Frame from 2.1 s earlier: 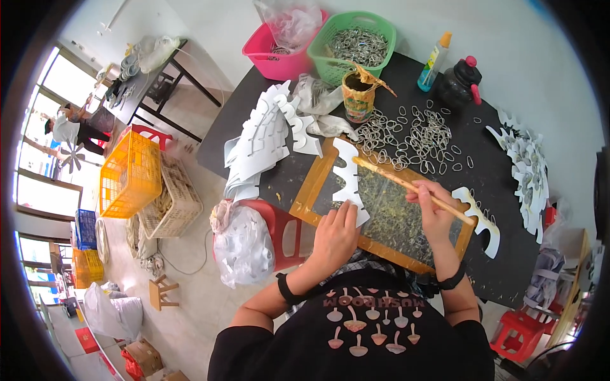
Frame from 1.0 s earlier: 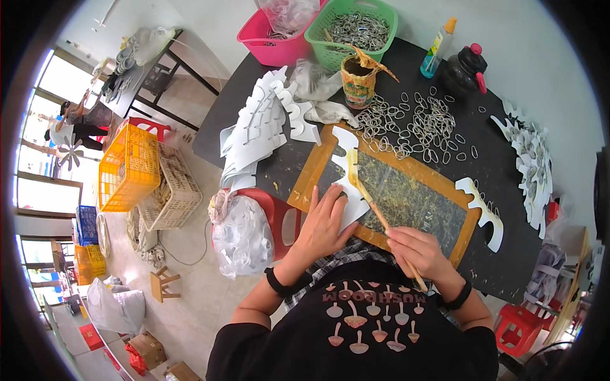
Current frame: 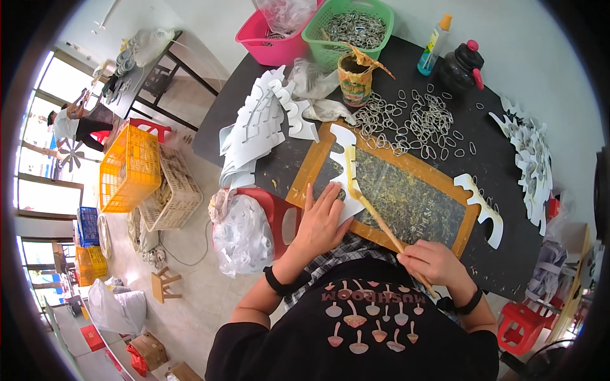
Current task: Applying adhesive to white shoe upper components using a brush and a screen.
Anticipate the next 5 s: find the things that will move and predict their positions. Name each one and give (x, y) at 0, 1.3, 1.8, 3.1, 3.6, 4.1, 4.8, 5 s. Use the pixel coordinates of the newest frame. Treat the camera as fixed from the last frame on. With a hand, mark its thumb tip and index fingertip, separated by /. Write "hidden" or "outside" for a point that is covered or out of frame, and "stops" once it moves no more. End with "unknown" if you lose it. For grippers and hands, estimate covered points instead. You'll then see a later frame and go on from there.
wooden glue brush: (393, 240) (418, 178) (421, 185) (414, 160) (416, 149) (422, 147) (407, 171) (405, 165)
left hand: (348, 220)/(340, 208) (349, 224)/(345, 208) (347, 224)/(342, 218) (343, 222)/(339, 216) (345, 221)/(341, 210) (337, 180)/(338, 165) stops
right hand: (408, 261)/(408, 258) (437, 170)/(431, 177) (442, 170)/(437, 178) (432, 146)/(425, 149) (431, 139)/(424, 141) (435, 144)/(427, 145) (410, 171)/(408, 169) (407, 165)/(405, 162)

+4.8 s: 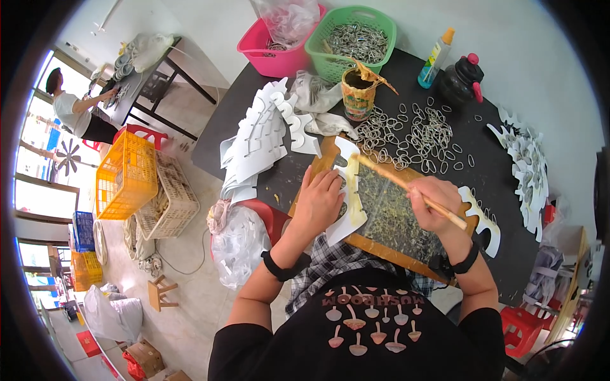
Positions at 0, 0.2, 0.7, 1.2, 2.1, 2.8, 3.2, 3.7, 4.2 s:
wooden glue brush: (410, 188) (408, 181) (412, 178) (419, 188) (437, 226) (433, 229) (436, 227) (479, 135) (370, 34)
empty clear plastic bag with red label: (290, 20) (290, 20) (290, 20) (290, 20) (290, 20) (293, 13) (288, 14) (288, 41) (286, 140)
left hand: (341, 195)/(341, 180) (342, 195)/(341, 180) (339, 193)/(340, 177) (335, 192)/(338, 174) (334, 181)/(338, 169) (285, 38)/(288, 38) (276, 6)/(275, 5) (263, 8)/(270, 1) (229, 58)/(249, 48)
right hand: (413, 187)/(411, 185) (409, 181)/(408, 179) (417, 179)/(415, 179) (426, 180)/(421, 182) (458, 215)/(451, 218) (464, 241)/(455, 235) (464, 242)/(453, 231) (496, 245)/(484, 215) (335, 80)/(363, 56)

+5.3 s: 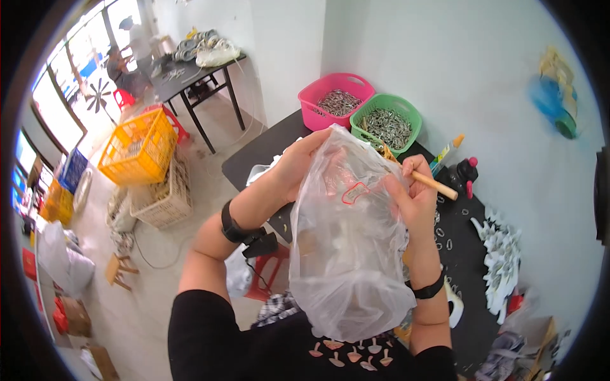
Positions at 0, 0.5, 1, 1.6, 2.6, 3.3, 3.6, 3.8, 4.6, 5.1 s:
wooden glue brush: (417, 176) (416, 187) (414, 191) (409, 181) (409, 170) (397, 169) (444, 192) (441, 215) (418, 252) (430, 269)
empty clear plastic bag with red label: (349, 238) (354, 238) (352, 242) (355, 236) (352, 230) (340, 244) (338, 156) (333, 81) (322, 108) (338, 85)
left hand: (325, 127)/(345, 141) (340, 131)/(358, 149) (349, 133)/(366, 157) (347, 131)/(365, 157) (352, 135)/(368, 158) (359, 208)/(368, 158) (325, 99)/(337, 100) (310, 50)/(319, 46) (308, 102)/(312, 96) (327, 44)/(342, 47)
right hand: (386, 181)/(405, 173) (389, 193)/(406, 186) (400, 203)/(411, 190) (411, 194)/(412, 189) (372, 196)/(400, 191) (378, 189)/(395, 190) (413, 219)/(428, 222) (420, 245)/(434, 250) (423, 275)/(418, 282) (426, 294)/(423, 299)

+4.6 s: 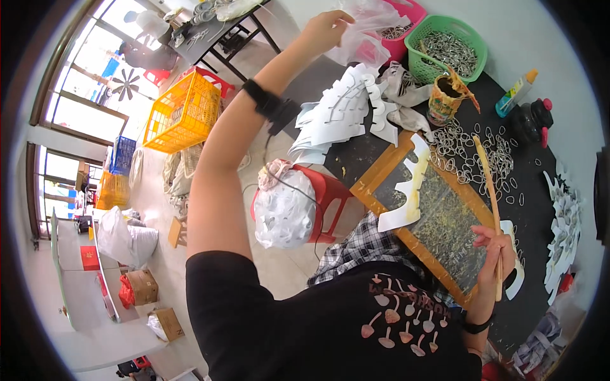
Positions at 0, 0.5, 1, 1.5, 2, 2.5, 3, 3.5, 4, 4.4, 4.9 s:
wooden glue brush: (494, 211) (504, 234) (498, 228) (487, 218) (483, 219) (483, 226) (479, 228) (477, 228) (475, 228) stops
empty clear plastic bag with red label: (368, 30) (379, 6) (385, 23) stops
plastic bag filled with white pieces: (284, 210) (284, 210) (284, 210) (284, 210) (285, 203) (265, 213) (286, 211) (291, 219) (288, 224) stops
left hand: (349, 27)/(352, 20) outside (377, 6)/outside (281, 212)/(266, 196) (327, 207)/(313, 194) (254, 225)/(260, 224) (309, 224)/(298, 218) (279, 211)/(280, 204) (262, 187)/(262, 184) (263, 182)/(271, 187) (263, 176)/(271, 184)
right hand: (496, 243)/(489, 248) (495, 266)/(490, 270) (500, 267)/(491, 267) (500, 262)/(484, 258) (498, 261)/(484, 259) (498, 266)/(483, 263) (494, 265)/(479, 263) (492, 264)/(477, 262) (490, 262)/(476, 261) (489, 266)/(476, 264) (485, 264)/(473, 264)

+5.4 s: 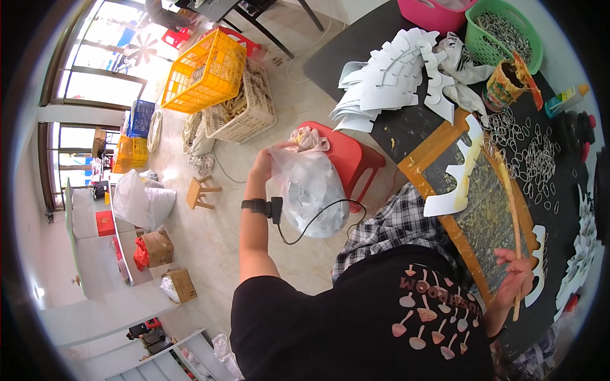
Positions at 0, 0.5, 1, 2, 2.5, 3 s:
wooden glue brush: (517, 234) (517, 233) (519, 234) (547, 303) (533, 330) (547, 297)
white scalloped shoe upper piece: (463, 171) (463, 171) (463, 171) (478, 179) (520, 263) (559, 209)
plastic bag filled with white pieces: (313, 192) (308, 179) (311, 165) (359, 186) stops
left hand: (278, 149)/(294, 150) (259, 142)/(269, 147) (268, 148)/(269, 132) (456, 216)/(465, 213) (519, 298)/(525, 296) (584, 215)/(584, 210)
right hand: (524, 273)/(511, 270) (525, 273)/(511, 269) (525, 275)/(511, 269) (538, 328)/(540, 308) (521, 356)/(528, 341) (526, 303)/(533, 303)

